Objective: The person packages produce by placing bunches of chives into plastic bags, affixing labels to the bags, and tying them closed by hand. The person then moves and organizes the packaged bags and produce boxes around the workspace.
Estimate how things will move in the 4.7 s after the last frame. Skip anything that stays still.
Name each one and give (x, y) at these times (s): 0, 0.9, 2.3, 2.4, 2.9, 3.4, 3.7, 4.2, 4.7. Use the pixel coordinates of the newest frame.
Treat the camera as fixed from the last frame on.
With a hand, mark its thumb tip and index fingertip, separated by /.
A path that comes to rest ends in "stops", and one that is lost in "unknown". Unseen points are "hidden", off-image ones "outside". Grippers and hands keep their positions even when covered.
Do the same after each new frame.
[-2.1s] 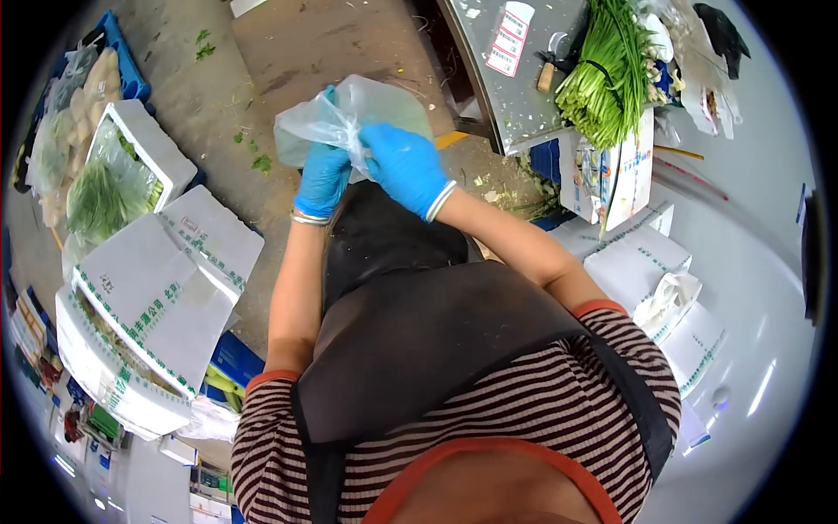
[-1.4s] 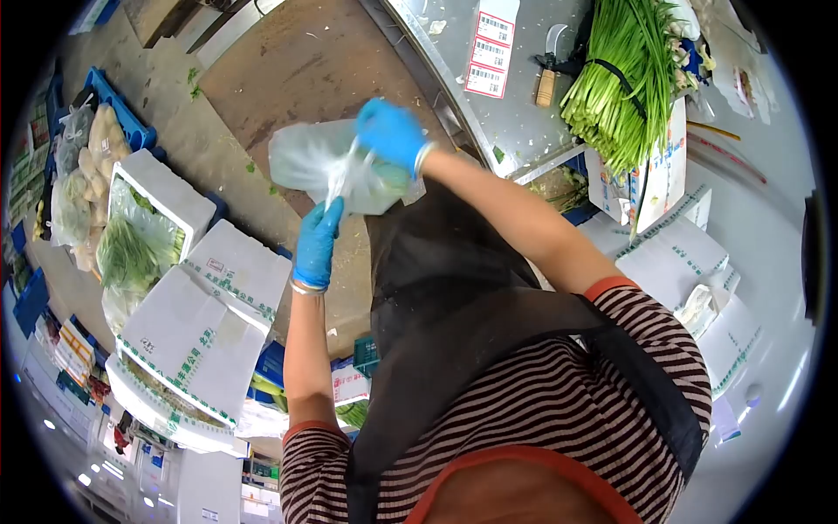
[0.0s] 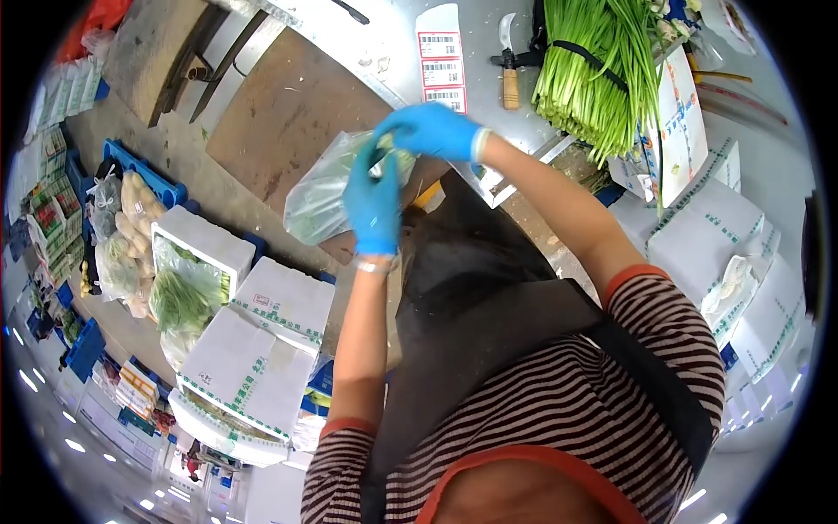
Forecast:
tied plastic bag of chives: (340, 186) (349, 174) (333, 218) (330, 233) (290, 319) (172, 455) (209, 474) (215, 465) hidden
red-bordered barcode label: (444, 101) (449, 106) (362, 184) (361, 200) hidden hidden hidden hidden hidden
left hand: (392, 160)/(375, 143) (436, 107)/(425, 98) (349, 230)/(354, 227) (351, 238)/(355, 234) (285, 292)/(281, 281) (172, 457)/(167, 451) (199, 505)/(196, 509) (224, 447)/(215, 462) (402, 320)/(377, 314)
right hand: (399, 139)/(385, 127) (465, 67)/(463, 63) (370, 188)/(361, 155) (387, 186)/(380, 151) (347, 234)/(341, 209) (355, 251)/(351, 228) (374, 250)/(367, 229) (429, 279)/(425, 256) (556, 270)/(555, 259)

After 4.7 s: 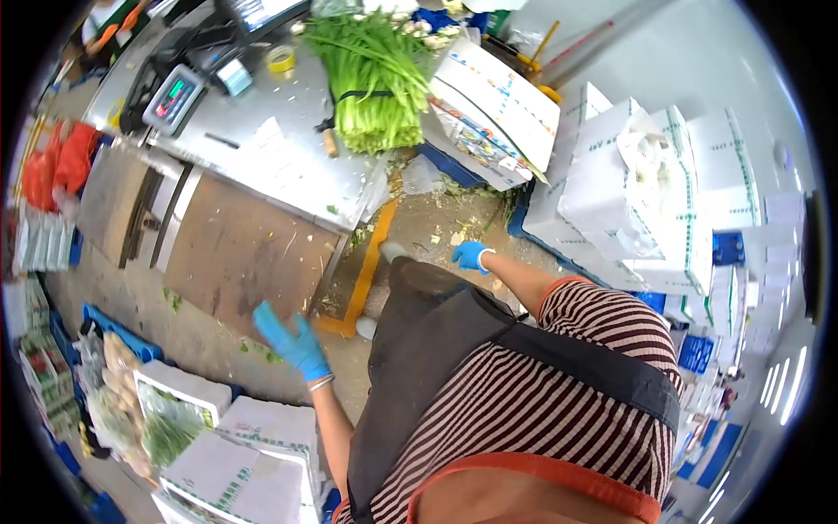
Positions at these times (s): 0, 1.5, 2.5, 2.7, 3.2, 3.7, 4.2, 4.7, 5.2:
large clear plastic bag: hidden (476, 28) (498, 127) (466, 242) (462, 416) (406, 480) outside outside outside
left hand: (294, 318)/(267, 308) (457, 52)/(458, 50) (495, 171)/(490, 150) (486, 270)/(477, 270) (463, 416)/(456, 409) (485, 471)/(484, 469) (464, 512)/(467, 517) outside outside
right hand: (458, 267)/(455, 261) (473, 37)/(472, 37) (527, 162)/(526, 157) (506, 232)/(504, 224) (468, 409)/(461, 400) (321, 498)/(326, 497) outside outside outside

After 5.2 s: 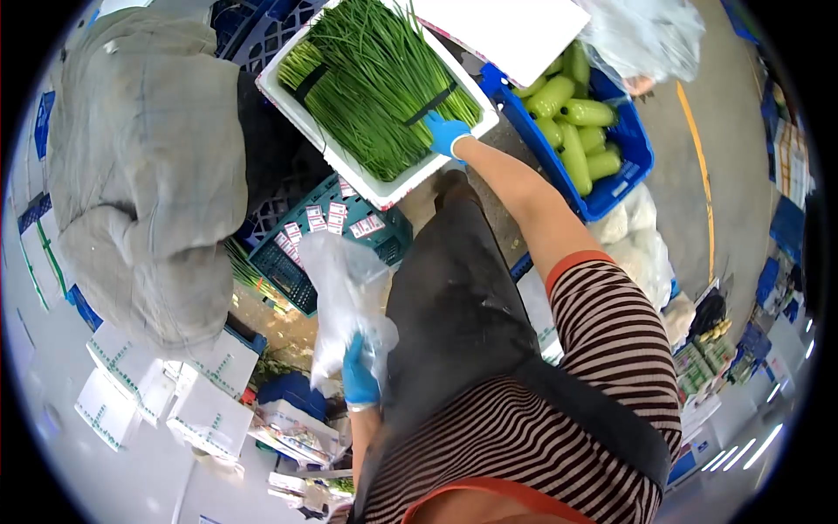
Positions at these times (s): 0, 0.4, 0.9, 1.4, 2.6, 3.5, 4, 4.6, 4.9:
large clear plastic bag: (347, 299) (386, 285) (387, 284) (314, 277) (426, 394) (383, 365) (348, 464) (334, 497) (336, 474)
chive bunch with black band: (399, 72) (404, 74) (401, 75) (418, 282) (600, 317) (494, 367) (353, 459) (315, 464) (329, 457)
left hand: (358, 338)/(361, 325) (403, 319)/(406, 309) (398, 322)/(398, 311) (351, 295)/(350, 270) (410, 463)/(387, 411) (433, 459)/(409, 463) (429, 478)/(416, 482) (384, 500)/(375, 506) (380, 485)/(367, 489)
right hand: (433, 144)/(429, 118) (422, 108)/(415, 99) (420, 105)/(433, 105) (429, 307)/(446, 313) (610, 359)/(602, 342) (483, 427)/(467, 410) (393, 487)/(390, 474) (318, 474)/(324, 468) (312, 465)/(320, 463)

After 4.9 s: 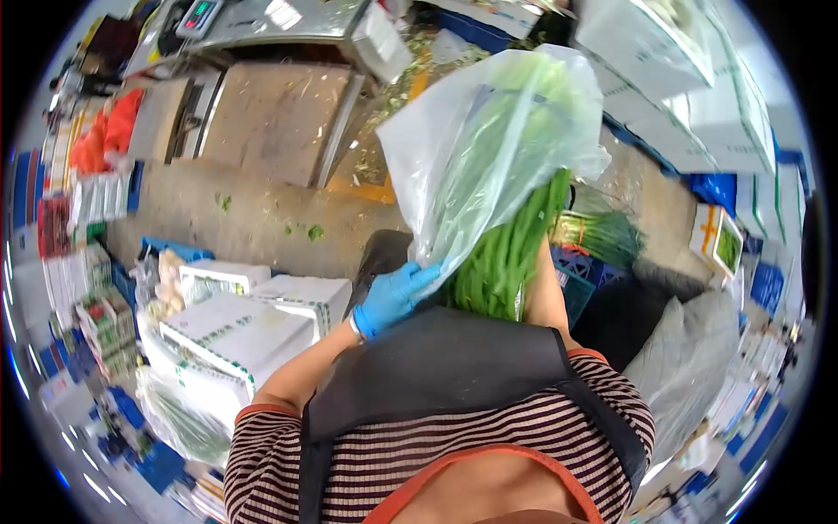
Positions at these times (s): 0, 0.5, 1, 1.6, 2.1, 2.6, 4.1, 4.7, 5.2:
large clear plastic bag: (484, 151) (289, 124) (249, 116) (249, 109) (234, 75) (247, 76) (257, 140) (251, 128) (263, 128)
chive bunch with black band: (508, 196) (313, 162) (265, 125) (260, 119) stops
handful of loose chives: hidden hidden hidden hidden hidden hidden (190, 34) (252, 122) (220, 99)
left hand: (418, 289)/(438, 262) (268, 218)/(263, 204) (171, 159)/(162, 155) (191, 169)/(180, 187) (225, 97)/(202, 105) (236, 98)/(221, 102) (195, 177)/(200, 186) (179, 177)/(181, 175) (201, 181)/(207, 189)
right hand: (543, 172)/(522, 165) (316, 91)/(304, 101) (286, 103)/(299, 104) (273, 96)/(274, 105) (341, 12)/(340, 17) outside (211, 41)/(199, 43) (268, 79)/(272, 81) (263, 75)/(249, 79)

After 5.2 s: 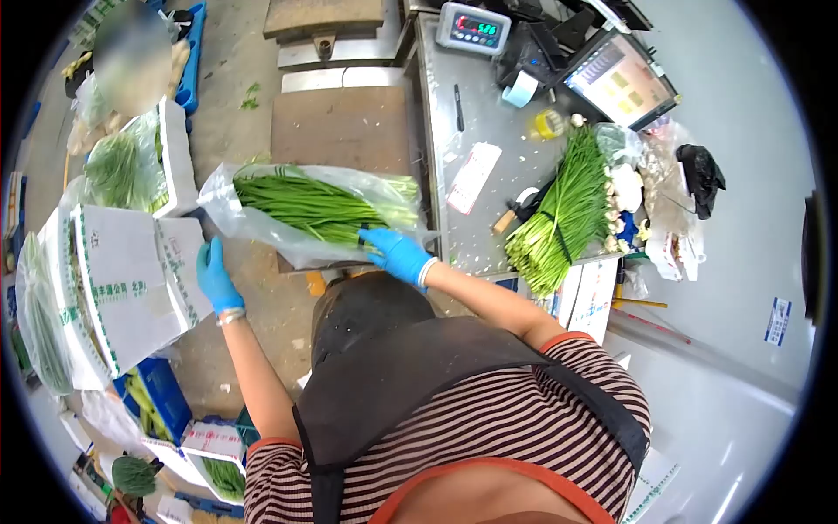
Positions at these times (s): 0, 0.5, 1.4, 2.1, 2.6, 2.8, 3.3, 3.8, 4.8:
small handful of loose chives: hidden hidden (328, 207) (509, 182) (630, 235) (593, 226) hidden hidden hidden
few loose chive stalks: hidden hidden hidden hidden hidden hidden hidden (353, 207) (494, 246)
left hand: (217, 242)/(215, 240) (254, 329)/(240, 328) (285, 339)/(277, 332) (340, 279)/(333, 268) (362, 270)/(355, 257) (352, 282)/(346, 270) (309, 309)/(304, 298) (319, 286)/(315, 276) (461, 234)/(481, 221)
right hand: (371, 255)/(361, 232) (377, 211)/(374, 208) (372, 206)/(370, 206) (585, 239)/(578, 224) (610, 282)/(608, 275) (586, 263)/(600, 259) (384, 212)/(382, 208) (402, 222)/(401, 225) (523, 281)/(513, 282)

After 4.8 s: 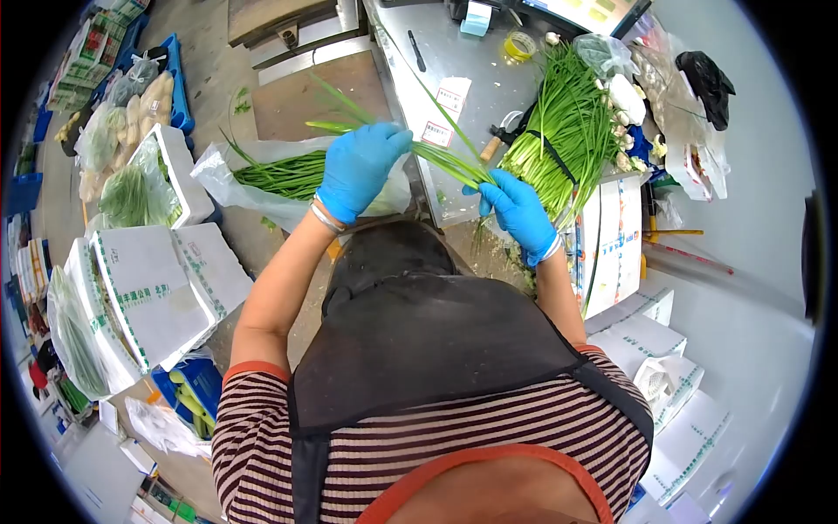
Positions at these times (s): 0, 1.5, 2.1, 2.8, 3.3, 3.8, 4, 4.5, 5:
few loose chive stalks: (439, 155) (599, 170) (529, 88) hidden hidden hidden hidden hidden hidden
few thin chive stalks: hidden hidden hidden hidden hidden (499, 217) (497, 211) (504, 215) (553, 261)
left hand: (398, 149)/(413, 131) (259, 263)/(250, 266) (239, 195)/(213, 202) (363, 200)/(342, 169) (498, 192)/(477, 171) (472, 187)/(460, 171) (472, 185)/(460, 169) (455, 176)/(445, 166) (526, 251)/(527, 230)
right hand: (485, 187)/(477, 193) (615, 162)/(605, 162) (508, 124)/(488, 127) (412, 271)/(411, 262) (483, 270)/(479, 270) (486, 239)/(487, 241) (479, 224)/(482, 225) (479, 232)/(475, 233) (526, 304)/(518, 292)

